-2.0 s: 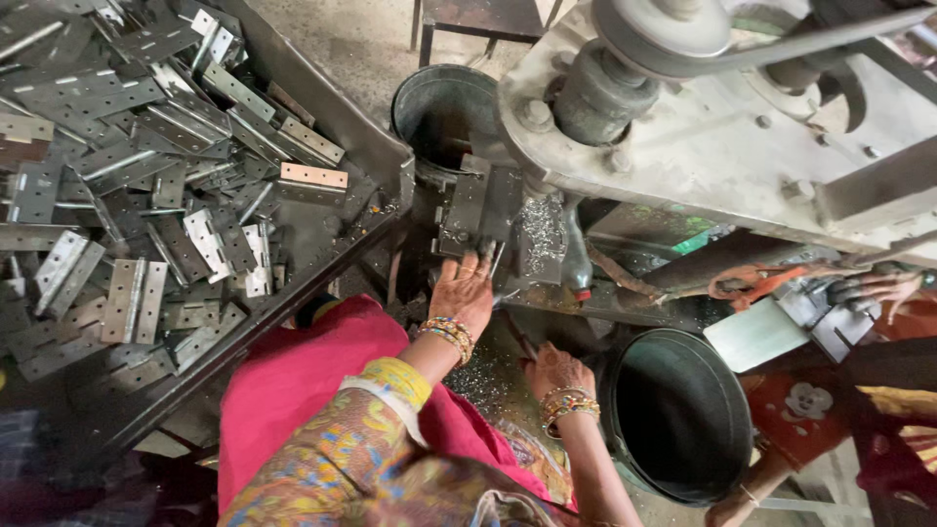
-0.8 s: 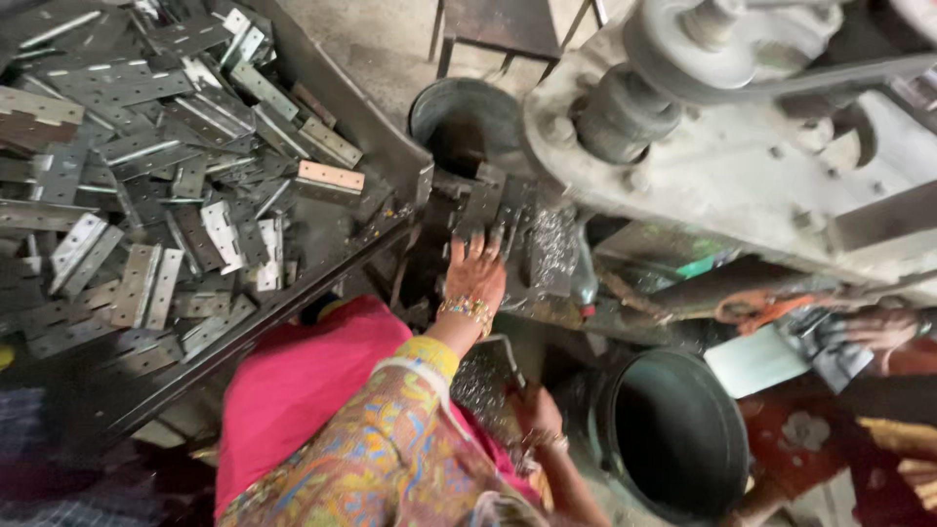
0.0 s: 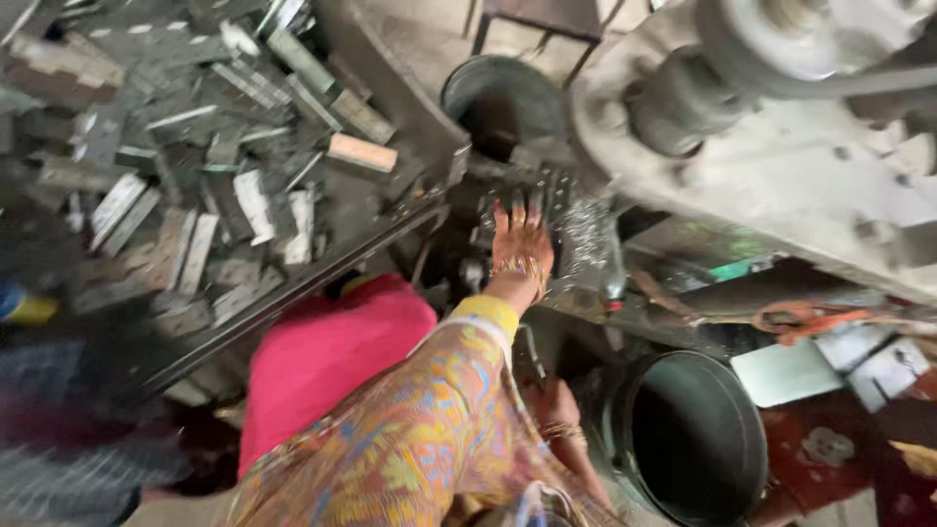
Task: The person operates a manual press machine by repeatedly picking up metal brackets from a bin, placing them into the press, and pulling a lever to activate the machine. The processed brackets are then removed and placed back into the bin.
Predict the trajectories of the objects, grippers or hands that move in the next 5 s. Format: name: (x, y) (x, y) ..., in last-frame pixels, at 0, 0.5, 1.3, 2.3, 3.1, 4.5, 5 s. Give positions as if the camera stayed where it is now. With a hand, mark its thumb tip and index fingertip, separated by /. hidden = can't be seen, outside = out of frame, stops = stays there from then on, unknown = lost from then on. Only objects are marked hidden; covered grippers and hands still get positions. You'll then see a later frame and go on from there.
bent metal press lever: (529, 340) (531, 321) (527, 317) (556, 292) (528, 330) (547, 314) (546, 327)
shiny steel hinge: (253, 206) (230, 211) (294, 200) (527, 256) (546, 212) (550, 251) (542, 232)
left hand: (540, 238)/(538, 212) (293, 198)/(247, 155) (298, 238)/(301, 223) (496, 265)/(509, 251) (530, 255)/(528, 234) (510, 283)/(514, 265) (530, 259)/(528, 241)
right hand: (526, 384)/(541, 386) (541, 384)/(558, 391) (534, 376)/(548, 380) (548, 289)/(609, 245) (531, 378)/(549, 385) (555, 349)/(575, 342) (551, 354)/(572, 352)

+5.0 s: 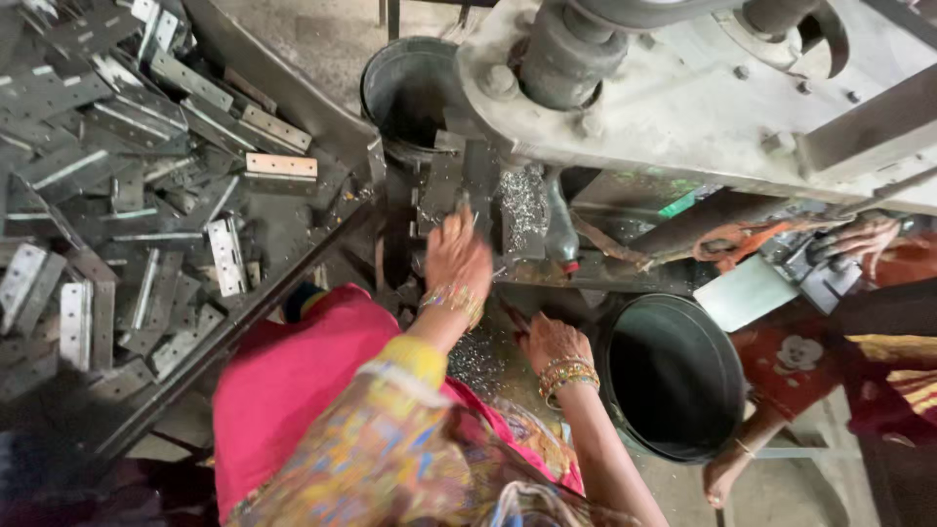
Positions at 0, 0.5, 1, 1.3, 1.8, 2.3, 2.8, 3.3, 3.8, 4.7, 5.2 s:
bent metal press lever: (508, 310) (503, 320) (501, 319) (500, 320) (502, 319) (507, 313) (505, 312) (510, 281) (510, 281) (505, 325) (504, 320)
shiny steel hinge: (476, 220) (481, 204) (479, 215) (477, 196) (481, 186) (478, 172) (478, 172) (478, 172) (478, 172) (478, 172) hidden
shiny steel hinge: (227, 256) (227, 256) (227, 256) (227, 256) (227, 256) (227, 256) (233, 250) (389, 285) (451, 283) (481, 200) (486, 173)
left hand: (479, 247)/(474, 230) (488, 240)/(480, 235) (476, 250)/(469, 237) (486, 235)/(480, 220) (480, 239)/(477, 220) (437, 245)/(430, 217) (249, 247)/(244, 232) (389, 298)/(386, 273) (452, 284)/(454, 274) (486, 244)/(477, 234) (481, 247)/(474, 223)
right hand: (518, 336)/(539, 329) (511, 361)/(529, 360) (506, 366)/(514, 362) (509, 361)/(521, 365) (509, 369)/(526, 372) (530, 371)/(543, 369) (515, 362)/(532, 364) (404, 318)/(415, 277) (462, 314)/(462, 276) (517, 364)/(526, 359) (509, 370)/(520, 367)

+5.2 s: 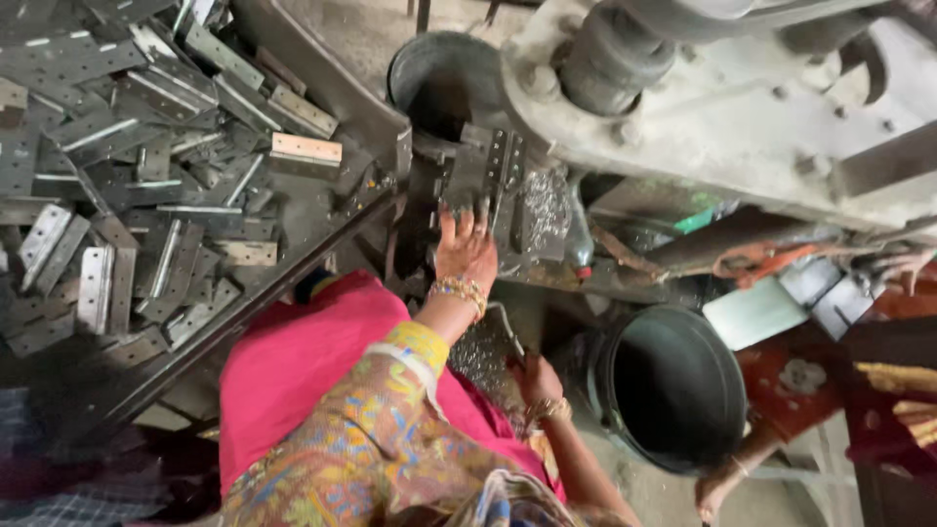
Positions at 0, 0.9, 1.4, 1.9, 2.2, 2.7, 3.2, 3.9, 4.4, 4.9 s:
shiny steel hinge: (502, 168) (503, 161) (499, 154) (502, 175) (499, 250) (483, 233) (498, 215) (494, 181) stops
left hand: (489, 242)/(484, 218) (489, 225)/(482, 217) (483, 226)/(481, 205) (492, 215)/(490, 192) (475, 284)/(480, 263) (483, 270)/(478, 252) (490, 242)/(486, 216) (494, 224)/(495, 195) (488, 234)/(487, 206) (466, 242)/(461, 206)
right hand: (505, 366)/(516, 364) (522, 364)/(532, 368) (503, 361)/(515, 363) (501, 365)/(517, 364) (516, 349)/(533, 343) (514, 351)/(532, 349) (501, 365)/(513, 366) (510, 353)/(526, 355) (505, 363)/(518, 361) (521, 373)/(536, 365)

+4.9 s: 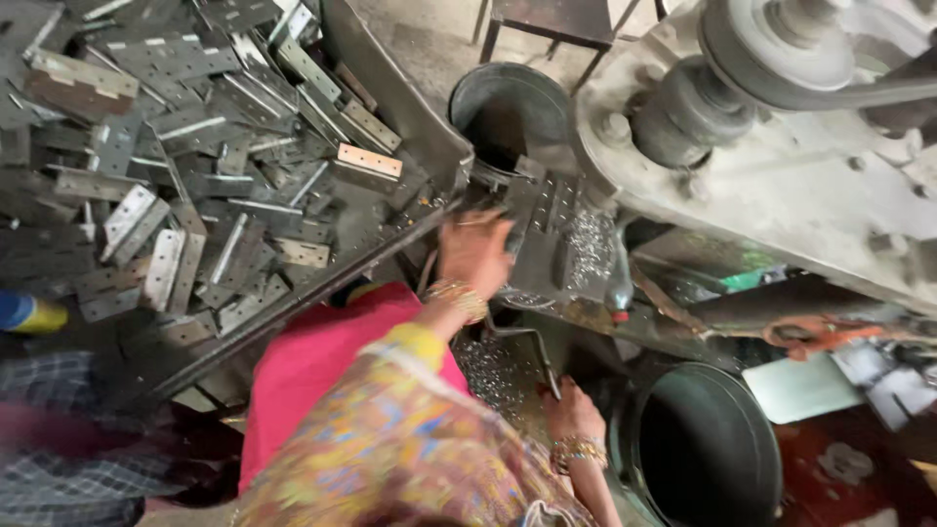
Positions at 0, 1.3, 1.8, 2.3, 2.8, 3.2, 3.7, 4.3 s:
bent metal press lever: (536, 340) (560, 330) (553, 331) (544, 297) (550, 321) (543, 348) (525, 343) (533, 342)
copper-tinted steel hinge: (367, 165) (350, 162) (317, 153) (529, 252) (536, 220) (548, 195) (548, 184) (549, 187)
left hand: (507, 260)/(506, 224) (372, 179)/(372, 179) (334, 170)/(341, 162) (513, 248)/(511, 227) (530, 262)/(523, 246) (534, 277)/(520, 269) (530, 258)/(530, 235) (529, 251)/(531, 225)
right hand: (545, 397)/(560, 391) (584, 369)/(610, 337) (572, 384)/(596, 361) (543, 339)/(572, 307) (554, 353)/(577, 330) (542, 386)/(559, 381) (528, 391)/(546, 386) (542, 393)/(562, 397)

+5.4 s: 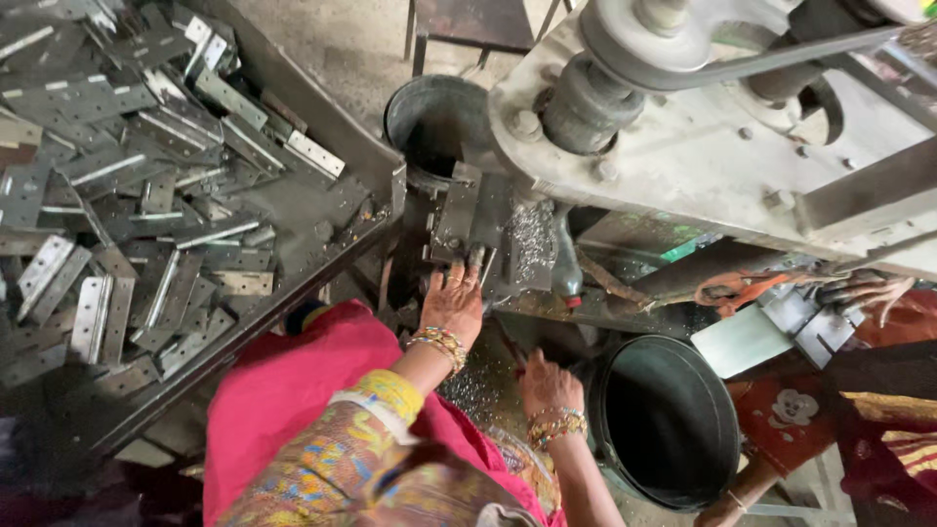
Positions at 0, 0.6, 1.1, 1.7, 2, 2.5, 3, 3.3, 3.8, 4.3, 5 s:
bent metal press lever: (507, 337) (506, 341) (500, 342) (498, 343) (494, 351) (506, 357) (517, 345) (512, 341) (510, 301) (520, 338) (511, 350)
copper-tinted steel hinge: (480, 266) (489, 230) (494, 212) (499, 217) (490, 206) (494, 205) (494, 205) (494, 205) (494, 205) (494, 205) hidden
pale steel hinge: (313, 157) (313, 157) (313, 157) (313, 157) (313, 157) (313, 157) (301, 158) (329, 216) (408, 316) (487, 255) (495, 203)
left hand: (478, 299)/(474, 284) (484, 259)/(483, 238) (490, 242)/(485, 226) (485, 256)/(484, 230) (496, 246)/(487, 218) (311, 203)/(311, 185) (329, 188)/(331, 186) (338, 252)/(332, 233) (413, 329)/(407, 304) (493, 297)/(493, 278) (485, 260)/(479, 237)
right hand: (524, 372)/(536, 362) (518, 389)/(533, 381) (511, 378)/(528, 378) (505, 388)/(520, 383) (503, 388)/(515, 381) (519, 409)/(538, 391) (534, 401)/(551, 387) (517, 385)/(545, 362) (432, 335)/(434, 324) (534, 368)/(546, 353) (527, 388)/(535, 383)

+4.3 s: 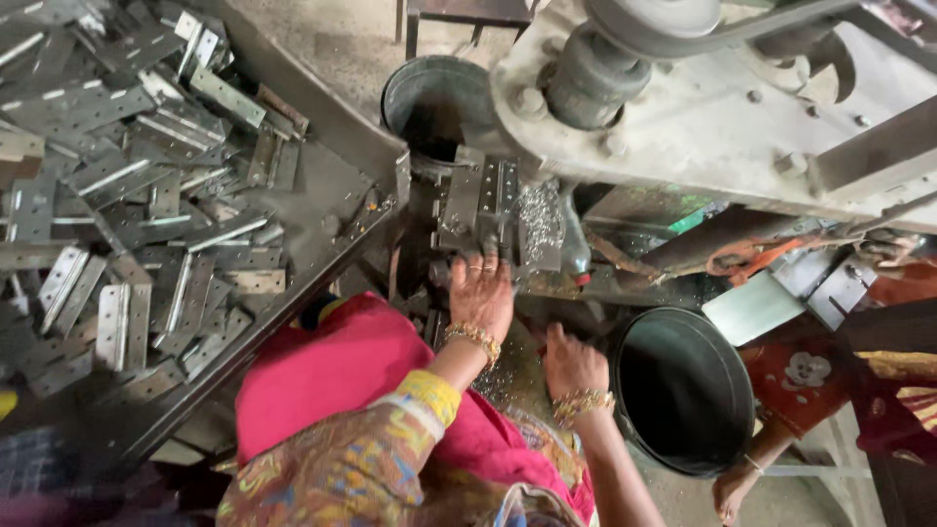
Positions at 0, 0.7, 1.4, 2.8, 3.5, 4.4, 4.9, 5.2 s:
bent metal press lever: (530, 319) (522, 332) (515, 319) (516, 329) (518, 325) (513, 327) (506, 338) (515, 317)
pale steel hinge: (492, 239) (497, 187) (496, 170) (485, 241) (492, 228) (494, 194) (501, 189) (500, 188)
left hand: (501, 281)/(499, 262) (490, 246)/(483, 223) (488, 234)/(484, 222) (489, 280)/(481, 284) (490, 258)/(483, 238) (488, 233)/(485, 211) (501, 235)/(492, 204) (481, 239)/(480, 232)
right hand: (546, 348)/(557, 332) (540, 369)/(548, 363) (540, 371)/(549, 355) (532, 368)/(544, 344) (539, 366)/(552, 352) (530, 372)/(539, 362) (523, 383)/(536, 369) (543, 372)/(554, 355)

